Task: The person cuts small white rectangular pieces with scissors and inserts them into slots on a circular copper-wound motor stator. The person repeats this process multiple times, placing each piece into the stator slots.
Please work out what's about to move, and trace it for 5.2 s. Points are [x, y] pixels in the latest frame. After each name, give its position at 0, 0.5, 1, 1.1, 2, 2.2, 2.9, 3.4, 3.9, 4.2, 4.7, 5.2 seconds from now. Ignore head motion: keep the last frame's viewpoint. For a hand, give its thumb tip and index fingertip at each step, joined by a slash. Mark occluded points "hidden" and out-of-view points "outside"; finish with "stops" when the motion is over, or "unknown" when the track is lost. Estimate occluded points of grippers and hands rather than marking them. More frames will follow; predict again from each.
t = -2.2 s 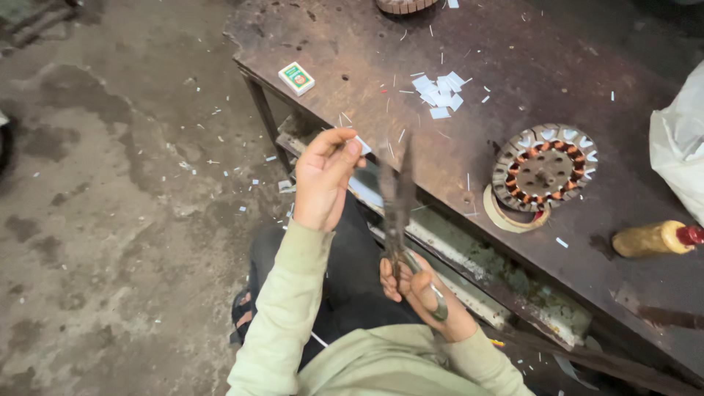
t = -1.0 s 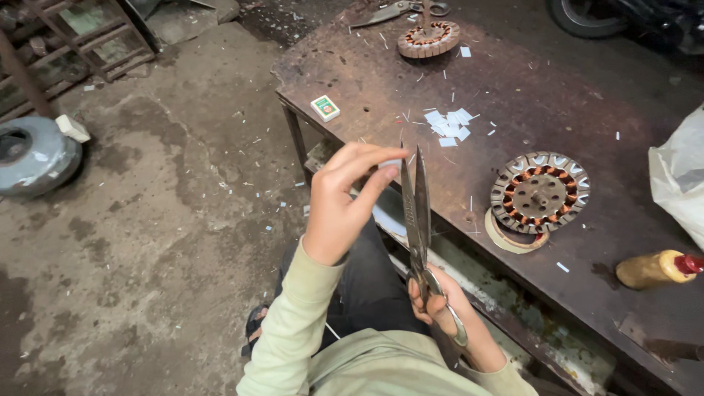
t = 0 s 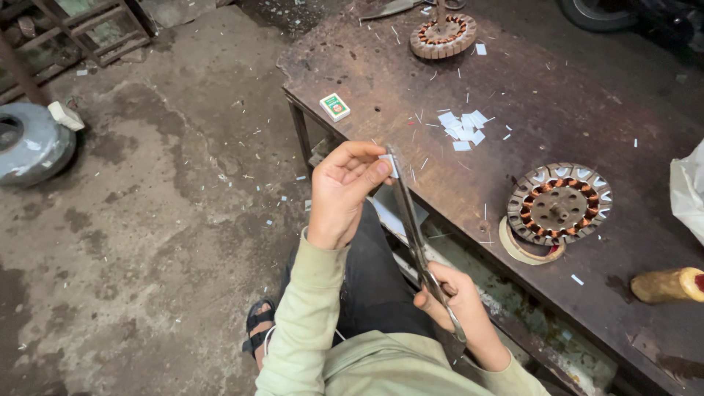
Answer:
large metal scissors: [419, 251] [417, 154] [419, 145] stops
copper-wound motor stator: [559, 204] [559, 204] [559, 204] [559, 204] [559, 204] [559, 204] [561, 199] [549, 205] [552, 207] [553, 210] [549, 234] [578, 236]
small white rectangular piece: [388, 165] [357, 148] [440, 186] [454, 196] [492, 250] [492, 255] [510, 219] [523, 196] [525, 194] [531, 191] [542, 221] [583, 230]
left hand: [384, 166]/[382, 151] [355, 155]/[345, 139] [430, 195]/[433, 184] [444, 204]/[446, 192] [487, 251]/[477, 248] [484, 251]/[474, 243] [510, 214]/[517, 197] [523, 217]/[517, 191] [524, 204]/[519, 191] [522, 202]/[522, 189] [518, 229]/[519, 209] [559, 238]/[568, 217]
right hand: [411, 296]/[427, 297] [410, 187]/[436, 186] [455, 195]/[455, 186] [467, 204]/[467, 193] [497, 249]/[498, 240] [491, 260]/[496, 248] [518, 202]/[527, 194] [536, 198]/[550, 164] [538, 197]/[540, 171] [534, 192]/[539, 170] [535, 229]/[547, 206] [578, 239]/[614, 233]

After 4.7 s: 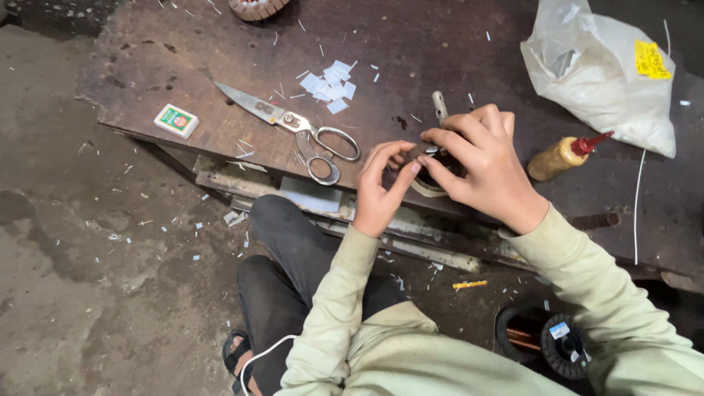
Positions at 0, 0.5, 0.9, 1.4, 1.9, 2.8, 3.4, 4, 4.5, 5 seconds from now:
large metal scissors: [290, 121] [290, 121] [290, 121] [290, 121] [290, 121] [291, 116] [349, 214] [355, 236] stops
copper-wound motor stator: [442, 160] [467, 153] [475, 167] [472, 157] [454, 136] stops
small white rectangular piece: [431, 151] [467, 148] [481, 163] [479, 156] hidden hidden hidden hidden hidden hidden
small white rectangular piece: hidden hidden hidden hidden hidden hidden [329, 197] [332, 204] [331, 207] [316, 202]
left hand: [415, 166]/[408, 147] [450, 164]/[449, 142] [470, 183]/[473, 155] [468, 158]/[473, 135] [382, 88]/[378, 83] [370, 78]/[364, 72] [331, 202]/[324, 190] [333, 207]/[330, 197] [335, 213]/[332, 202] [321, 208]/[316, 193]
right hand: [427, 163]/[428, 136] [466, 158]/[492, 139] [483, 181]/[500, 162] [481, 161]/[496, 146] [481, 103]/[491, 90] [333, 179]/[335, 151] [358, 272]/[362, 259] [350, 269]/[368, 268] [342, 271]/[363, 262] [348, 273]/[360, 270]

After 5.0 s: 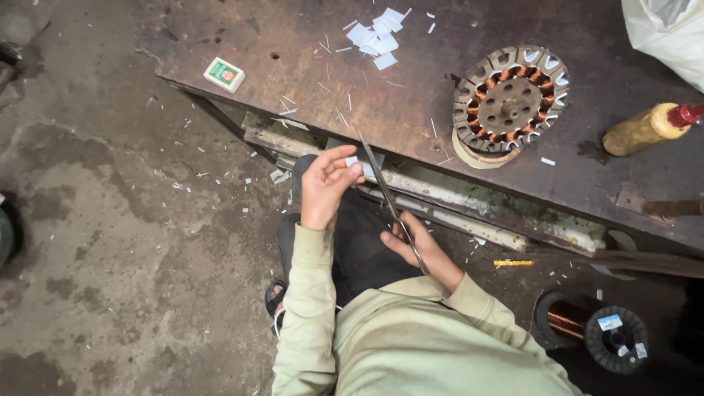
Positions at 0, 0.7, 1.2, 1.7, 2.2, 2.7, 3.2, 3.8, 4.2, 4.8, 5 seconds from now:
large metal scissors: [388, 198] [387, 210] [392, 216] [386, 224] [402, 216] [398, 218] [396, 223] [389, 223] [392, 233] stops
small white rectangular piece: [352, 162] [330, 136] [340, 152] [327, 163] [372, 167] [329, 139] [317, 131] [336, 152] [329, 166] [309, 161] [327, 157]
left hand: [357, 168]/[353, 152] [325, 141]/[322, 125] [338, 157]/[331, 138] [330, 171]/[326, 151] [374, 171]/[367, 157] [341, 144]/[333, 130] [330, 143]/[315, 115] [336, 160]/[330, 133] [332, 175]/[323, 149] [319, 173]/[303, 141] [337, 161]/[328, 147]
right hand: [382, 236]/[395, 234] [393, 255]/[401, 254] [395, 259]/[412, 256] [397, 268]/[391, 256] [408, 254]/[405, 252] [403, 258]/[406, 255] [406, 266]/[406, 259] [399, 272]/[402, 259] [393, 278]/[417, 273] [415, 281]/[404, 268] [408, 275]/[403, 265]

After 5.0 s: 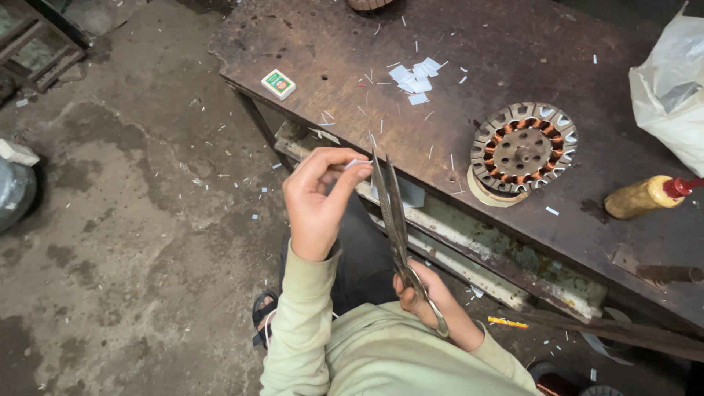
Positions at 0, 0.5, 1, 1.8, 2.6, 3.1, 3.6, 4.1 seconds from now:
large metal scissors: [399, 249] [392, 251] [388, 272] [362, 98] stops
small white rectangular piece: [357, 163] [354, 164] [342, 209] [318, 173] [390, 188] [405, 208] [408, 236] [484, 187]
left hand: [365, 168]/[360, 155] [350, 164]/[349, 147] [337, 214]/[331, 195] [316, 182]/[314, 174] [382, 190]/[382, 182] [398, 208]/[400, 199] [409, 238]/[390, 237] [456, 178]/[457, 168]
right hand: [404, 295]/[399, 289] [401, 307]/[398, 296] [383, 328]/[401, 319] [375, 133]/[385, 116] [399, 186]/[395, 176] [411, 210]/[410, 198] [414, 238]/[413, 233] [490, 192]/[499, 186]

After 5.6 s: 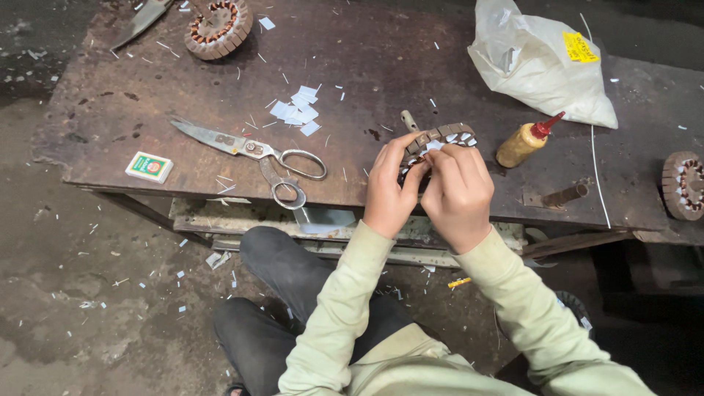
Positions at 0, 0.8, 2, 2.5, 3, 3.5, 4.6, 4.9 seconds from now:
large metal scissors: [253, 148] [253, 148] [253, 148] [253, 148] [246, 136] [299, 177] [312, 240] [307, 243]
copper-wound motor stator: [437, 148] [432, 156] [437, 178] [405, 143] [423, 137] stops
small white rectangular piece: [433, 146] [435, 153] [441, 170] hidden hidden hidden hidden hidden
small white rectangular piece: hidden hidden hidden hidden hidden [270, 70] [277, 217] [273, 219]
left hand: [420, 161]/[417, 134] [435, 164]/[416, 141] [439, 185]/[428, 167] [310, 112]/[304, 102] [310, 100]/[311, 91] [270, 76]/[268, 69] [283, 220]/[277, 210] [277, 220]/[270, 211]
right hand: [437, 162]/[432, 151] [444, 150]/[445, 127] [448, 180]/[455, 162] [402, 105]/[403, 85] [300, 187]/[298, 162] [310, 226]/[325, 207] [310, 274]/[331, 273] [308, 279]/[323, 277]

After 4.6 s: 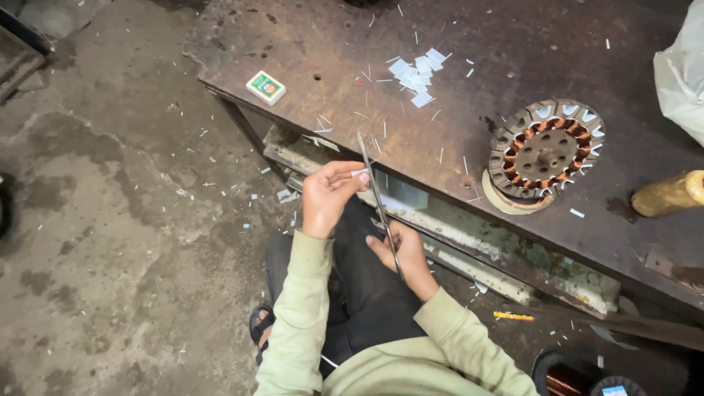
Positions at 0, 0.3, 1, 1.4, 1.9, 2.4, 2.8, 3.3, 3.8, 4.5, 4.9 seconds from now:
large metal scissors: [381, 209] [376, 210] [386, 229] [378, 228] [361, 241] [351, 257] [365, 260] [383, 290] [386, 297] [380, 292] [387, 289]
small white rectangular piece: [360, 173] [355, 173] [309, 168] [270, 175] [272, 179] [279, 175] [290, 190] [324, 239] [258, 284] [302, 241] [315, 252]
left hand: [364, 178]/[361, 166] [358, 176]/[354, 165] [307, 171]/[303, 153] [282, 180]/[271, 163] [281, 181]/[276, 165] [279, 180]/[265, 154] [292, 198]/[276, 172] [324, 245]/[306, 224] [270, 293]/[230, 259] [318, 253]/[291, 222] [316, 259]/[299, 231]
right hand: [368, 240]/[388, 248] [365, 243]/[379, 247] [369, 251]/[385, 258] [366, 258]/[381, 262] [356, 280]/[370, 277] [362, 302]/[357, 294] [365, 315]/[381, 300] [388, 362]/[396, 325] [417, 369]/[389, 328] [405, 358]/[387, 318] [387, 355]/[405, 327]

